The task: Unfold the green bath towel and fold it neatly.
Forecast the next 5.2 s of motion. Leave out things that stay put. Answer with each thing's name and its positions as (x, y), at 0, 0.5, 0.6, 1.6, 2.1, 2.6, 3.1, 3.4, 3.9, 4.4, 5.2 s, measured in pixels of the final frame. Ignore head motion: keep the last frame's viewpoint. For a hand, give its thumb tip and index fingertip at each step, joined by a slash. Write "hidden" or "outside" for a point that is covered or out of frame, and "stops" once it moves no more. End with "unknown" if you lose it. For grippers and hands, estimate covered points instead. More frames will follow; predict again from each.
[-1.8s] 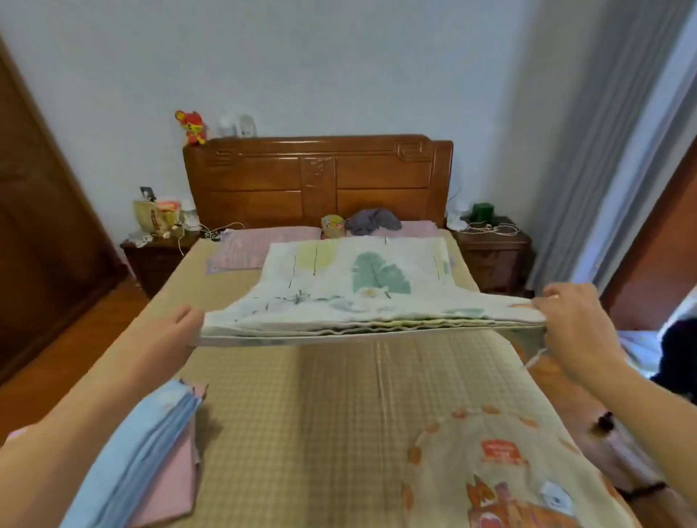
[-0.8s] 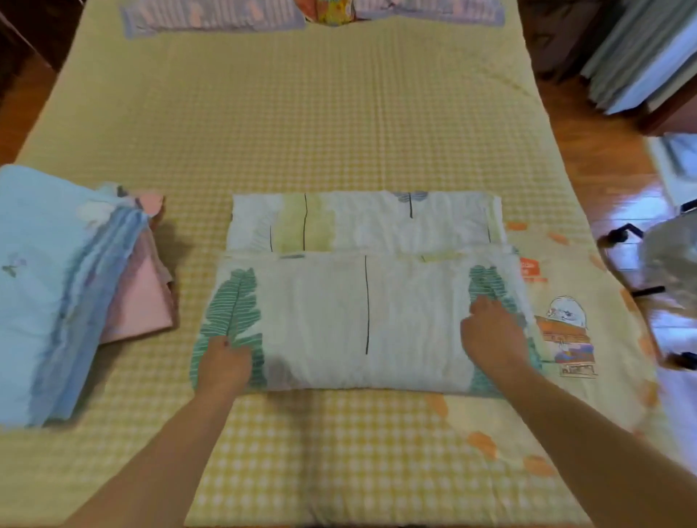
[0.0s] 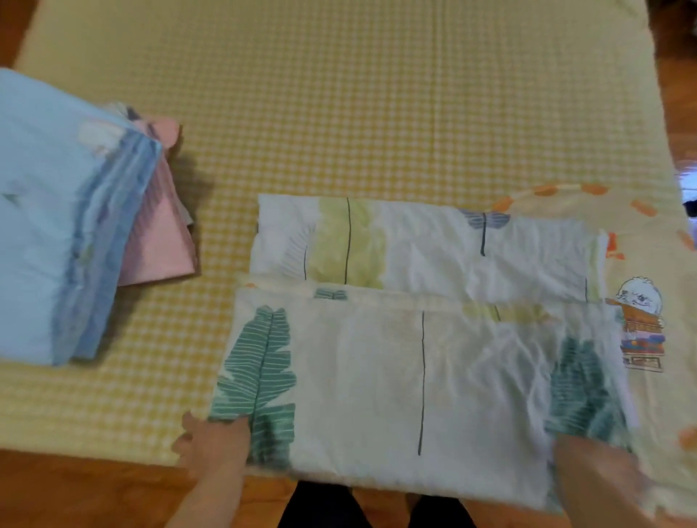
white bath towel with green leaf print: (425, 348) (403, 330) (402, 328) (423, 310) (526, 303) (538, 345) (529, 344) (528, 350) (551, 353) (529, 338) (548, 329)
left hand: (245, 416)/(199, 423) (290, 348)/(279, 329) (272, 338)/(254, 328) (496, 322)/(490, 295) (547, 366)/(563, 389) (582, 351)/(592, 352) (571, 349)/(572, 346) (595, 343)/(601, 341) (591, 366)/(586, 364) (572, 303)/(580, 307) (592, 239)/(581, 241)
right hand: (555, 392)/(605, 407) (354, 318)/(362, 285) (356, 320)/(362, 288) (575, 355)/(598, 345) (639, 364)/(620, 365) (597, 431)/(581, 418) (600, 429)/(589, 413) (607, 430)/(611, 430) (603, 454)/(595, 453) (600, 429)/(604, 430) (625, 449)/(617, 444)

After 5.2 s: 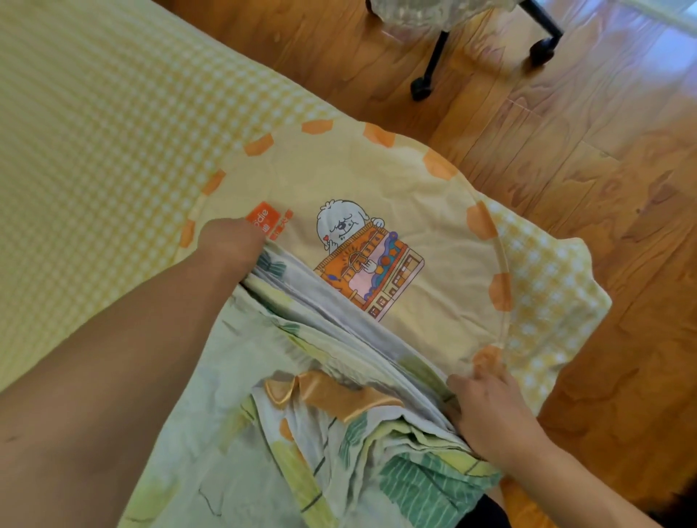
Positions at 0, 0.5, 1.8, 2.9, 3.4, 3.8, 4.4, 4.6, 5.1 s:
white bath towel with green leaf print: (261, 419) (275, 431) (230, 505) (203, 498) (182, 489) (201, 474) (182, 459) (195, 454) (189, 491)
left hand: (237, 250)/(243, 250) (298, 241)/(297, 218) outside/(171, 497) outside (112, 468)/(80, 452) (138, 483)/(118, 470) (120, 447)/(90, 432) (73, 498)/(56, 482) outside/(89, 526)
right hand: (454, 400)/(450, 394) (494, 392)/(488, 360) (276, 327)/(238, 297) (212, 282)/(216, 269) (154, 376)/(124, 350) (176, 302)/(167, 262) (132, 396)/(120, 360) (145, 406)/(138, 367) (103, 422)/(105, 392)

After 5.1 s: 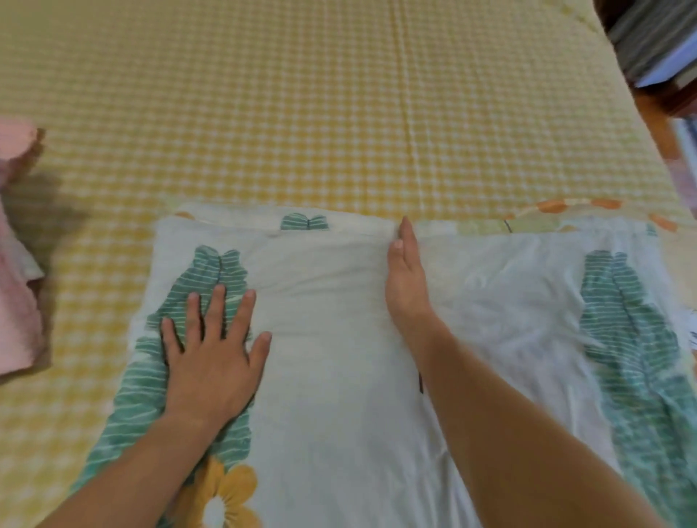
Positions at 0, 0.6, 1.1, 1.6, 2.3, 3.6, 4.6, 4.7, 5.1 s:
white bath towel with green leaf print: (387, 376) (407, 367) (421, 349) (447, 368) (451, 366) (408, 358) (522, 361) (523, 355) (526, 364)
left hand: (260, 331)/(240, 290) (173, 385)/(112, 373) (497, 347)/(479, 284) outside (588, 510)/(493, 448) (504, 447)/(471, 420) outside/(639, 457) outside/(630, 432) outside/(670, 326)
right hand: (396, 240)/(404, 221) (411, 507)/(413, 460) (636, 404)/(552, 380) (676, 317)/(668, 317) (686, 362)/(663, 357) outside/(671, 360) outside outside outside

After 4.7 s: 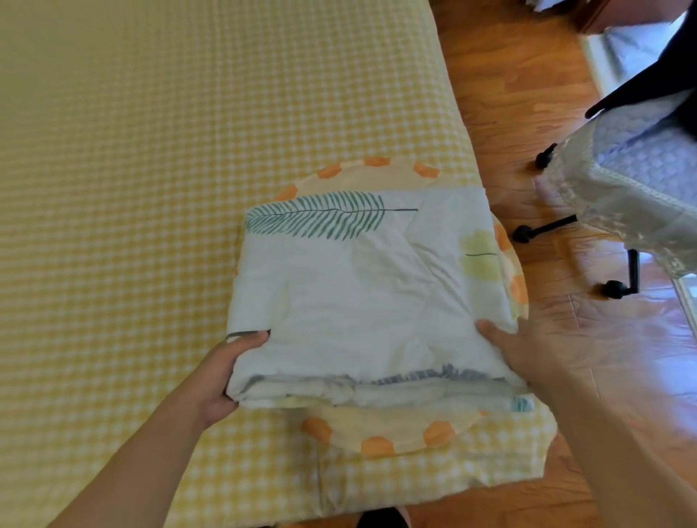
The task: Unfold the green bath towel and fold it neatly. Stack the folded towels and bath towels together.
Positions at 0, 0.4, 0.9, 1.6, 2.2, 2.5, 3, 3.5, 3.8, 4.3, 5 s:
white bath towel with green leaf print: (376, 296) (378, 303) (385, 313) (392, 281) stops
blue quilted towel with purple flowers: hidden hidden hidden outside outside outside outside outside (17, 287) (391, 271) (376, 317)
left hand: (276, 336)/(283, 335) (317, 301)/(302, 260) (321, 248)/(296, 221) (195, 443)/(178, 411) outside outside outside outside unknown
right hand: (471, 316)/(491, 330) (447, 281)/(461, 242) (419, 211)/(437, 186) (432, 385)/(450, 332) outside outside outside outside outside (504, 394)/(516, 350) (453, 273)/(481, 247)

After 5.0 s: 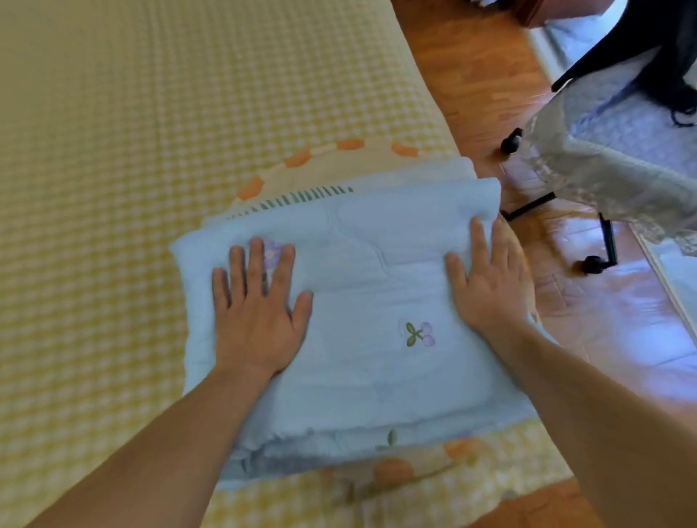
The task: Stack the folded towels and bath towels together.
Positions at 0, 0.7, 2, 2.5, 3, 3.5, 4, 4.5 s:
blue quilted towel with purple flowers: (365, 321) (371, 322) (378, 285) (414, 256) stops
left hand: (301, 293)/(279, 252) (235, 318)/(239, 304) (333, 358)/(311, 309) outside/(125, 518) outside outside outside unknown
right hand: (455, 254)/(480, 222) (479, 248)/(490, 249) (434, 297)/(454, 256) (307, 400)/(318, 349) outside outside outside unknown

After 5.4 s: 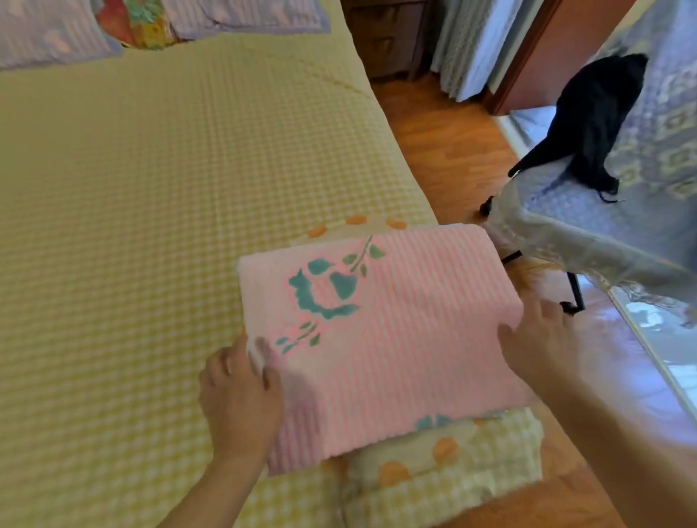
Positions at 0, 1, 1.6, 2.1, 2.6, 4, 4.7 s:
pink striped towel with teal flower: (387, 337) (380, 338) (311, 458) stops
pale blue towel with white floral print: outside outside outside outside outside (392, 325) (379, 336)
left hand: (267, 369)/(244, 349) (297, 362)/(281, 333) outside outside outside (273, 429)/(249, 400) (340, 293)/(320, 262)
right hand: (497, 324)/(526, 297) (438, 308)/(456, 285) outside outside outside (516, 422)/(520, 410) (413, 263)/(424, 237)

